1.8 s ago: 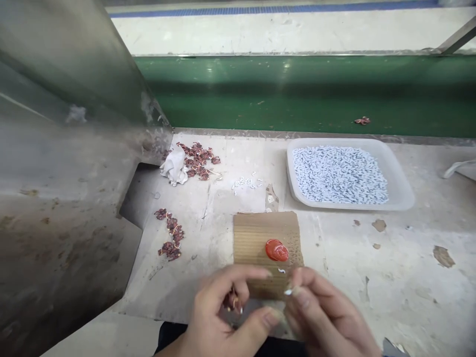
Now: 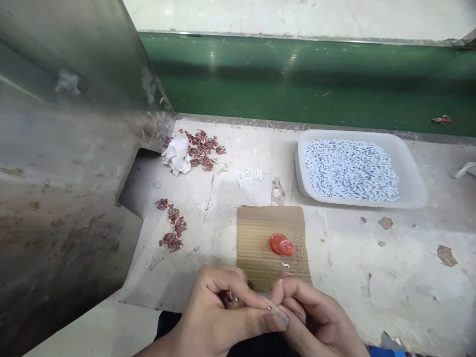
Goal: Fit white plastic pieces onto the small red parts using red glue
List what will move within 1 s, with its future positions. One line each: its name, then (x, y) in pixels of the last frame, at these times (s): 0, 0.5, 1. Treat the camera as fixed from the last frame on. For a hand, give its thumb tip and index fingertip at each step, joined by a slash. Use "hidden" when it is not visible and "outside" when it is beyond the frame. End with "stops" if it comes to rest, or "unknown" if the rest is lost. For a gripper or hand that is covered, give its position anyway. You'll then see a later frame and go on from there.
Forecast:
small red part: (230, 297) (233, 290) (207, 263)
white plastic piece: (271, 306) (275, 302) (288, 243)
left hand: (288, 323)/(272, 327) (285, 320)/(274, 307) (224, 261)/(230, 258)
right hand: (271, 301)/(272, 318) (281, 286)/(276, 306) (332, 252)/(301, 250)

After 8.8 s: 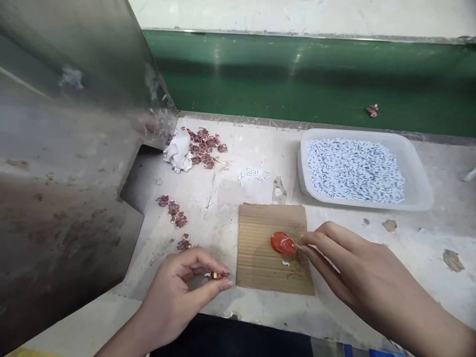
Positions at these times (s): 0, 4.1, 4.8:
small red part: (216, 275) (348, 108) (348, 108)
small red part: (184, 242) (229, 265) (220, 258)
left hand: (227, 277)/(221, 274) (249, 279)/(261, 289) outside

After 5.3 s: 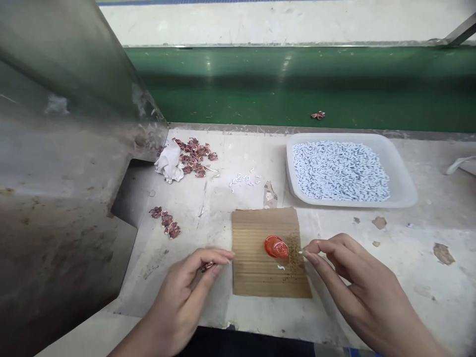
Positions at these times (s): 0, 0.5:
small red part: (207, 266) (199, 271)
white plastic piece: (301, 253) (284, 247)
left hand: (215, 266)/(230, 269) (203, 278)/(203, 279)
right hand: (308, 256)/(305, 257) (295, 250)/(291, 252)

